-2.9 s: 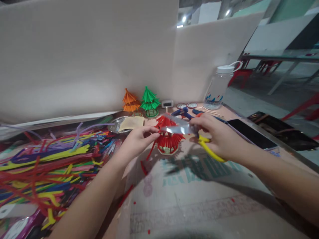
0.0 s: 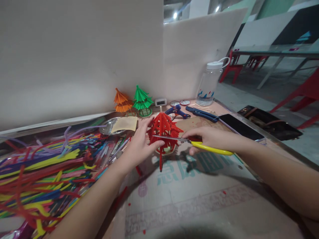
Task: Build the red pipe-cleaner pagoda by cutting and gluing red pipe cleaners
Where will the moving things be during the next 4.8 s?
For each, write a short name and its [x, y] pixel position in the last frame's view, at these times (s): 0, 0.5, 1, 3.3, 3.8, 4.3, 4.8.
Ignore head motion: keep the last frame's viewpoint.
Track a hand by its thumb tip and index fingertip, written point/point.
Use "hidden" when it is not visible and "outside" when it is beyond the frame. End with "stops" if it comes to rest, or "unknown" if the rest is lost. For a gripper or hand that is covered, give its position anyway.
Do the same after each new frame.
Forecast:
red pipe-cleaner pagoda: [163, 133] [164, 131] [164, 131] [164, 133] [164, 133] [164, 132] [157, 137]
scissors with yellow and red handles: [193, 143] [194, 143] [195, 147] hidden hidden [192, 134] [193, 136]
long red pipe cleaner piece: [161, 151] [161, 159] [158, 166] [145, 136] [148, 138] [146, 134] [136, 129]
left hand: [164, 141]/[156, 117] [164, 147]/[159, 154] [164, 153]/[157, 163] [155, 133]/[154, 135] [154, 137]/[153, 141] [154, 133]/[153, 137] [145, 131]/[144, 131]
right hand: [186, 154]/[181, 146] [185, 155]/[183, 149] [189, 158]/[183, 154] unknown

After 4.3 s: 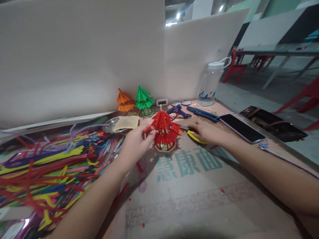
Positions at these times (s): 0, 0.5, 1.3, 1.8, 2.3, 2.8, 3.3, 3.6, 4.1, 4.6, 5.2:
red pipe-cleaner pagoda: [164, 131] [157, 135] [151, 133] [152, 133] [152, 133] [152, 133] [152, 132] [153, 132] [152, 131] [154, 132] [152, 135]
long red pipe cleaner piece: [146, 132] [137, 126] [135, 139] [140, 137] [139, 158] stops
short red pipe cleaner piece: [140, 167] [140, 167] [140, 167] [140, 167] [139, 158] [139, 146] [153, 134] [156, 131] [151, 130] [152, 128] [154, 130]
left hand: [154, 131]/[154, 135] [145, 129]/[145, 130] [139, 123]/[140, 124] [143, 131]/[143, 137] [139, 164]/[134, 167] [141, 139]/[138, 144] [152, 130]/[154, 133] [154, 120]/[155, 125] [148, 118]/[147, 126] [144, 117]/[146, 112] [146, 119]/[145, 119]
right hand: [190, 133]/[187, 129] [187, 127]/[184, 122] [157, 126]/[149, 116] [166, 121]/[163, 117] [172, 120]/[169, 118] [159, 140]/[159, 145] [150, 143]/[156, 152] [153, 130]/[155, 135] [152, 139]/[155, 141] [160, 131]/[164, 137] [158, 141]/[163, 145]

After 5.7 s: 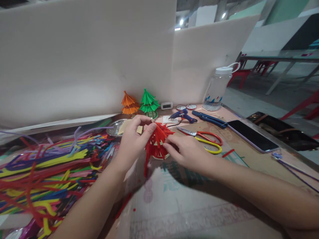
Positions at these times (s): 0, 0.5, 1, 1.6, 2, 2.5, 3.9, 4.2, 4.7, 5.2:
blue hot glue gun: [183, 115] [183, 115] [183, 115] [183, 115] [183, 115] [183, 115] [181, 114] [181, 114] [193, 106] [197, 139]
left hand: [155, 123]/[153, 123] [159, 132]/[156, 121] [157, 131]/[154, 120] [158, 130]/[154, 121] [157, 128]/[155, 123] [155, 126]/[154, 122] [147, 119]/[148, 116] [153, 122]/[156, 118] [154, 123]/[156, 122] [151, 120]/[151, 123]
right hand: [165, 145]/[169, 149] [164, 143]/[167, 148] [163, 144]/[165, 147] [162, 141]/[166, 144] [161, 142]/[166, 145] [161, 143]/[163, 146] [186, 119]/[187, 114] [182, 119]/[182, 115] [185, 115]/[182, 114] [186, 151]/[189, 147]

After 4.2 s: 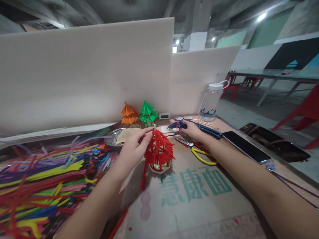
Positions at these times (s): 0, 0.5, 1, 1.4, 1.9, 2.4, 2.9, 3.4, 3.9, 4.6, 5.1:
blue hot glue gun: [179, 125] [190, 118] [194, 151] [188, 152] [189, 154] [189, 155] stops
left hand: [153, 133]/[155, 128] [154, 133]/[156, 133] [151, 131]/[151, 133] [152, 132]/[151, 134] [152, 132]/[151, 135] [152, 132]/[152, 135] [154, 133]/[153, 136] [157, 135]/[155, 137] [157, 136]/[156, 138] [154, 134]/[153, 138] [154, 134]/[153, 138]
right hand: [179, 130]/[179, 125] [183, 126]/[180, 125] [184, 162]/[187, 157] [180, 162]/[181, 151] [180, 164]/[180, 153] [180, 166]/[180, 153] [180, 168]/[179, 154] [180, 168]/[180, 153] [181, 168]/[180, 153] [180, 167]/[182, 156] [180, 166]/[181, 149]

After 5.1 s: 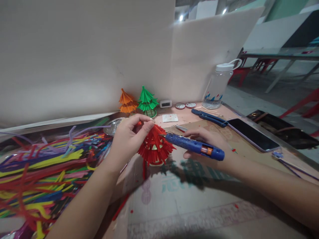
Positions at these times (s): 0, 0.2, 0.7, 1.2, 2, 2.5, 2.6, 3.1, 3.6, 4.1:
red pipe-cleaner pagoda: [155, 145] [154, 144] [152, 145] [151, 145] [151, 149] [150, 150] [151, 151] [151, 153] [152, 148] [152, 148]
blue hot glue gun: [193, 145] [193, 145] [191, 146] [189, 148] [177, 110] [178, 113] stops
left hand: [152, 123]/[152, 126] [150, 122]/[149, 125] [147, 122]/[147, 125] [146, 121]/[146, 124] [130, 111]/[137, 116] [138, 125]/[147, 128] [142, 127]/[151, 129] [150, 131]/[158, 132] [147, 121]/[148, 117] [147, 122]/[149, 123]
right hand: [181, 155]/[182, 138] [181, 155]/[181, 139] [179, 157]/[180, 141] [179, 157]/[180, 143] [174, 113]/[176, 113] [190, 106]/[188, 105] [183, 112]/[182, 116] [158, 150]/[161, 156] [164, 153]/[170, 160] [160, 155]/[166, 165]

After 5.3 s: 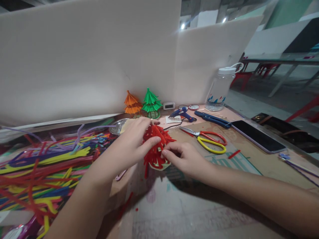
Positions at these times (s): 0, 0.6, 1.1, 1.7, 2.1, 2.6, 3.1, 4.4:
right hand: [163, 152]/[165, 161] [162, 150]/[165, 159] [162, 152]/[165, 162] [162, 152]/[164, 162] [161, 151]/[164, 161] [160, 149]/[161, 158] [164, 142]/[174, 150] [169, 138]/[166, 138]

